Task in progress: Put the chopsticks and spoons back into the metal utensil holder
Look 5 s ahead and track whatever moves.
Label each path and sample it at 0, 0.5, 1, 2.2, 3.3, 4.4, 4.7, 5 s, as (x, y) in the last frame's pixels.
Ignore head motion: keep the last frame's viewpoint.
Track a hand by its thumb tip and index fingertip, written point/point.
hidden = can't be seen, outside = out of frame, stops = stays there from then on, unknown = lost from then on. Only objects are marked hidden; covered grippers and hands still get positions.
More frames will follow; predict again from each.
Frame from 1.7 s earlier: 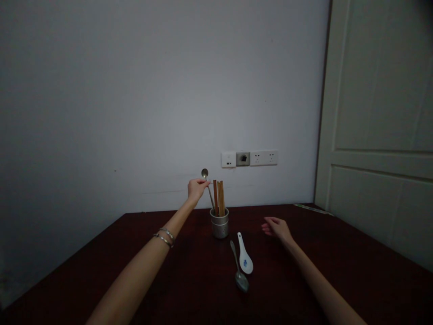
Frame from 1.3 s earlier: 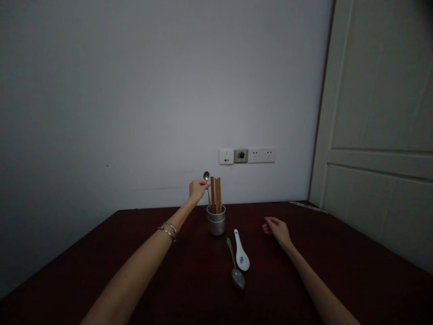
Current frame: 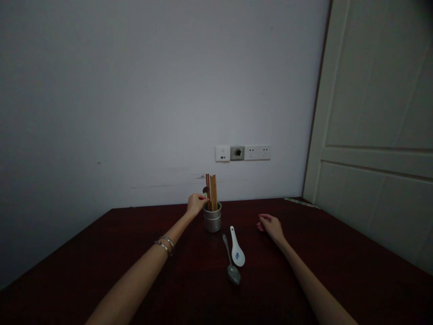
large metal spoon: (231, 262) (231, 262) (231, 262) (231, 262) (232, 263) (230, 262) (231, 256) (230, 231)
left hand: (209, 199)/(208, 201) (208, 201)/(208, 202) (208, 200)/(207, 201) (189, 217)/(190, 222) (190, 219)/(190, 224) (190, 219)/(191, 224) (189, 219)/(190, 224) (188, 212)/(189, 217)
right hand: (259, 217)/(258, 216) (259, 217)/(258, 217) (258, 218)/(257, 218) (247, 215)/(246, 216) (230, 249)/(228, 250) (229, 252)/(227, 251) (228, 245)/(226, 245) (227, 222)/(225, 221)

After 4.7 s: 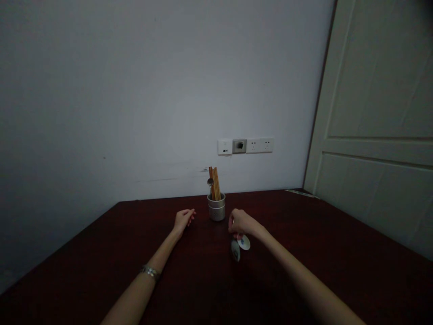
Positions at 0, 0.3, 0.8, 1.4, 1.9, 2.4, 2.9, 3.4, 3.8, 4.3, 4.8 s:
large metal spoon: (235, 242) (234, 219) (231, 209) (227, 208) (220, 205) (221, 208) (220, 207) (221, 211) (221, 212) (221, 213) (219, 182)
left hand: (194, 209)/(195, 214) (193, 203)/(194, 208) (223, 209)/(228, 198) (225, 211)/(229, 206) (220, 198)/(219, 200) (220, 198)/(219, 205) (219, 199)/(219, 204) (222, 202)/(221, 208) (223, 204)/(222, 209) (222, 205)/(221, 209) (199, 198)/(203, 204)
right hand: (232, 232)/(230, 231) (232, 209)/(229, 209) (229, 202)/(225, 203) (226, 203)/(222, 205) (222, 208)/(221, 213) (220, 210)/(220, 215) (224, 205)/(224, 208) (221, 182)/(221, 183) (221, 184)/(221, 187) (220, 185)/(221, 188) (225, 162)/(225, 164)

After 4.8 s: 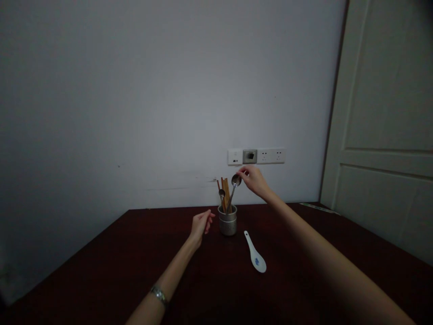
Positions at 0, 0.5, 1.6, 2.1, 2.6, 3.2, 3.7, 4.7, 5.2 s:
large metal spoon: (232, 194) (228, 198) (228, 205) stops
white ceramic soup spoon: (255, 255) (255, 255) (255, 255) (255, 255) (255, 255) (255, 253) (256, 254) (252, 231) (240, 220)
left hand: (211, 210)/(214, 217) (204, 214)/(207, 220) (205, 218)/(208, 224) stops
right hand: (238, 173)/(238, 175) (229, 181)/(229, 183) (228, 194)/(227, 195) (230, 194)/(227, 193) (245, 210)/(243, 208) (246, 234)/(245, 228) (244, 236)/(243, 229) (248, 207)/(246, 203) (252, 215)/(253, 212)

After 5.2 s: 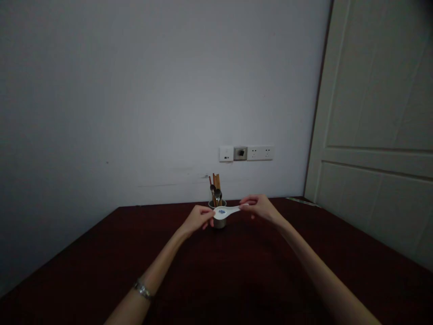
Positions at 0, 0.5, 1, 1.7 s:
white ceramic soup spoon: (227, 211) (216, 230) (222, 219) (219, 220)
left hand: (216, 213)/(215, 222) (216, 207)/(214, 215) (223, 217)/(220, 223) (223, 219)/(219, 224)
right hand: (239, 208)/(240, 205) (215, 242)/(218, 242) (218, 231)/(217, 230) (222, 207)/(221, 209)

